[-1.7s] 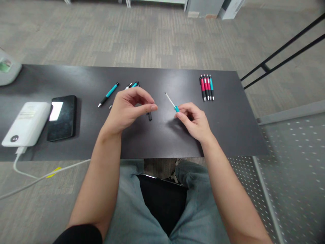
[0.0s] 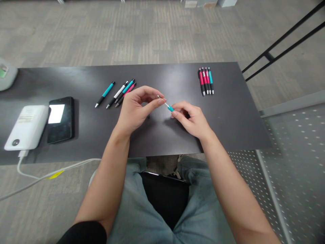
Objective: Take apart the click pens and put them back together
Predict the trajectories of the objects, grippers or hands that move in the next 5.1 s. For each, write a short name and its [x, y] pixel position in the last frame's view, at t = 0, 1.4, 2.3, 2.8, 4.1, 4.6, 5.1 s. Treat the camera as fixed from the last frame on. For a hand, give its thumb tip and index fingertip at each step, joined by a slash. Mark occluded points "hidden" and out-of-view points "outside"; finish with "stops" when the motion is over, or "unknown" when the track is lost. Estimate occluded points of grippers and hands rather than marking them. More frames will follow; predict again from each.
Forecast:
teal pen barrel: [172, 110] [174, 108] [173, 109] [172, 110] [175, 107] [177, 108] [182, 108]
black pen grip section: hidden [144, 111] [137, 87] [145, 88] [164, 100] [167, 101] [170, 101]
left hand: [172, 99]/[158, 99] [154, 119]/[145, 109] [134, 65]/[138, 86] [142, 66]/[140, 85] [169, 90]/[157, 94] [173, 93]/[161, 96] [175, 95]/[162, 98]
right hand: [167, 113]/[168, 112] [171, 112]/[171, 110] [169, 113]/[170, 112] [168, 114]/[169, 112] [171, 109]/[173, 111] [172, 109]/[173, 110] [171, 109]/[175, 107]

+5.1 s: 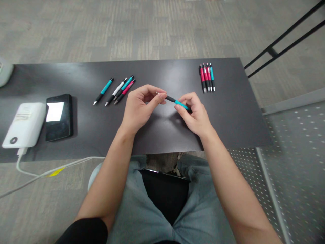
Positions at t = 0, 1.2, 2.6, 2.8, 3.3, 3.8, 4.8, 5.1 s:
teal pen barrel: [182, 106] [181, 107] [179, 106] [180, 106] [179, 107] [176, 105] [173, 103] [173, 107]
black pen grip section: [170, 98] [171, 101] [172, 99] [172, 97] [167, 97] [164, 94] stops
left hand: [175, 92]/[162, 95] [176, 97]/[166, 98] [180, 100]/[163, 98] [183, 99]/[167, 96] [182, 96]/[165, 100] [176, 90]/[164, 92] [167, 83]/[158, 93] [165, 83]/[157, 92]
right hand: [171, 106]/[175, 104] [171, 108]/[176, 107] [174, 106]/[173, 110] [170, 108]/[175, 107] [167, 106]/[175, 109] [164, 106]/[173, 108] [166, 102]/[170, 108] [171, 98]/[168, 113]

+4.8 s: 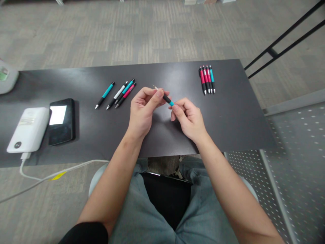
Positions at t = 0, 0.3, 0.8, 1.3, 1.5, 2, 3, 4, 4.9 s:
teal pen barrel: [173, 106] [173, 110] [175, 104] [178, 102] [178, 107] [178, 110] [178, 112] [180, 112] hidden
black pen grip section: [165, 97] [165, 98] [168, 93] [170, 95] [165, 101] [162, 105] [164, 106] [166, 105] [169, 102]
white ink refill: [156, 88] [156, 88] [162, 84] [163, 90] [156, 96] [154, 102] hidden hidden [161, 96]
silver pen tip cone: hidden hidden hidden hidden [141, 97] [149, 101] [153, 102] [156, 101] [140, 88]
left hand: [167, 86]/[159, 97] [165, 87]/[158, 96] [170, 96]/[160, 90] [150, 112]/[144, 113] [148, 95]/[139, 97] [158, 99]/[143, 99] [167, 107]/[151, 100] [169, 103]/[153, 100] [150, 86]/[141, 87]
right hand: [167, 106]/[170, 111] [171, 101]/[168, 116] [174, 98]/[172, 110] [173, 103]/[176, 105] [167, 109]/[172, 109] [164, 112]/[171, 111] [164, 111]/[170, 113] [164, 112]/[173, 111] [168, 108]/[173, 108]

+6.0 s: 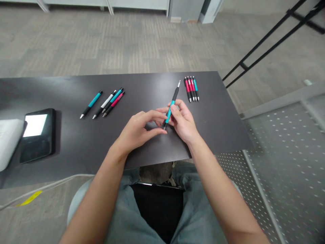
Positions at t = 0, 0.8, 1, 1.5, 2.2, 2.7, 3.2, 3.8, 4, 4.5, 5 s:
teal pen barrel: [169, 114] [159, 112] [160, 115] [158, 116] [154, 116] [153, 116] [150, 115] [149, 113] [144, 110] [151, 123] [150, 123]
black pen grip section: [176, 94] [178, 108] [173, 111] [170, 113] [166, 115] [165, 116] [167, 113] [177, 111] [182, 107] [173, 113] [165, 125]
white ink refill: [179, 83] [187, 106] [182, 109] [179, 111] [175, 114] [174, 116] [157, 114] [165, 114] [170, 110] [160, 111] [155, 110]
left hand: [173, 133]/[165, 122] [160, 118]/[159, 115] [161, 116]/[162, 116] [163, 113]/[155, 122] [157, 114]/[151, 122] [154, 114]/[152, 122] [151, 111]/[147, 120] [152, 109]/[148, 117] [146, 106]/[147, 112] [148, 118]/[151, 125] [147, 117]/[150, 125]
right hand: [168, 100]/[169, 107] [168, 100]/[176, 114] [163, 103]/[174, 118] [160, 110]/[170, 118] [156, 115]/[169, 118] [157, 113]/[168, 120] [161, 111]/[170, 115] [176, 100]/[182, 109] [181, 96]/[185, 106] [162, 112]/[174, 116] [159, 125]/[165, 128]

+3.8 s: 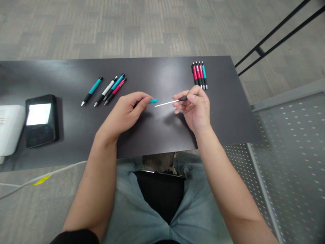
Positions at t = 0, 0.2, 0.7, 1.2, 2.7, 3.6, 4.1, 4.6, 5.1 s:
teal pen barrel: [153, 101] [147, 98] [156, 111] [155, 110] [157, 97] [144, 88] [142, 84] [153, 94] [153, 96]
black pen grip section: [185, 98] [189, 95] [180, 101] [170, 114] hidden [138, 109] hidden hidden hidden
white ink refill: [170, 102] [176, 98] [165, 99] [159, 98] hidden [143, 96] hidden hidden hidden
left hand: [156, 97]/[151, 106] [150, 92]/[150, 100] [153, 103]/[155, 114] [152, 102]/[154, 114] [162, 102]/[159, 99] [146, 82]/[139, 70] [151, 78]/[157, 87] [146, 75]/[155, 88] [144, 75]/[154, 88]
right hand: [183, 86]/[188, 98] [188, 82]/[191, 95] [166, 100]/[179, 105] [162, 115]/[169, 118] [161, 112]/[158, 105] [165, 110]/[160, 101] [162, 111]/[160, 103] [160, 112]/[159, 109] [159, 112]/[158, 110]

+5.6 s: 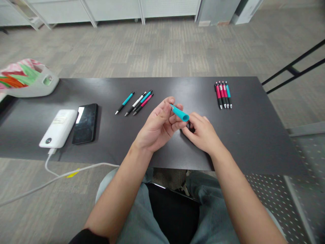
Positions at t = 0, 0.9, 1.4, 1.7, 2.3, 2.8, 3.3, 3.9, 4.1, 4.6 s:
teal pen barrel: [179, 113] [143, 106] [150, 104] [164, 105] [187, 113] [192, 113] [189, 112] [189, 111] [187, 110] [186, 110]
black pen grip section: hidden [168, 126] [201, 113] hidden hidden [264, 135] [255, 132] [250, 127] [247, 125] [226, 123]
white ink refill: hidden [178, 123] [191, 115] [182, 112] [251, 133] [245, 129] [239, 127] [233, 123] [230, 120] hidden
left hand: [179, 96]/[179, 105] [130, 83]/[142, 93] [144, 83]/[149, 96] [157, 84]/[161, 93] [188, 99]/[183, 106] [196, 99]/[182, 106] [196, 103]/[177, 107] [195, 102]/[177, 108] [190, 100]/[174, 106] [193, 105]/[174, 105]
right hand: [180, 126]/[179, 125] [179, 124]/[176, 125] [190, 117]/[192, 113] [219, 100]/[228, 131] [215, 105]/[235, 121] [207, 114]/[215, 119] [200, 118]/[206, 127] [202, 112]/[212, 119] [202, 113]/[211, 114] [195, 116]/[203, 117]

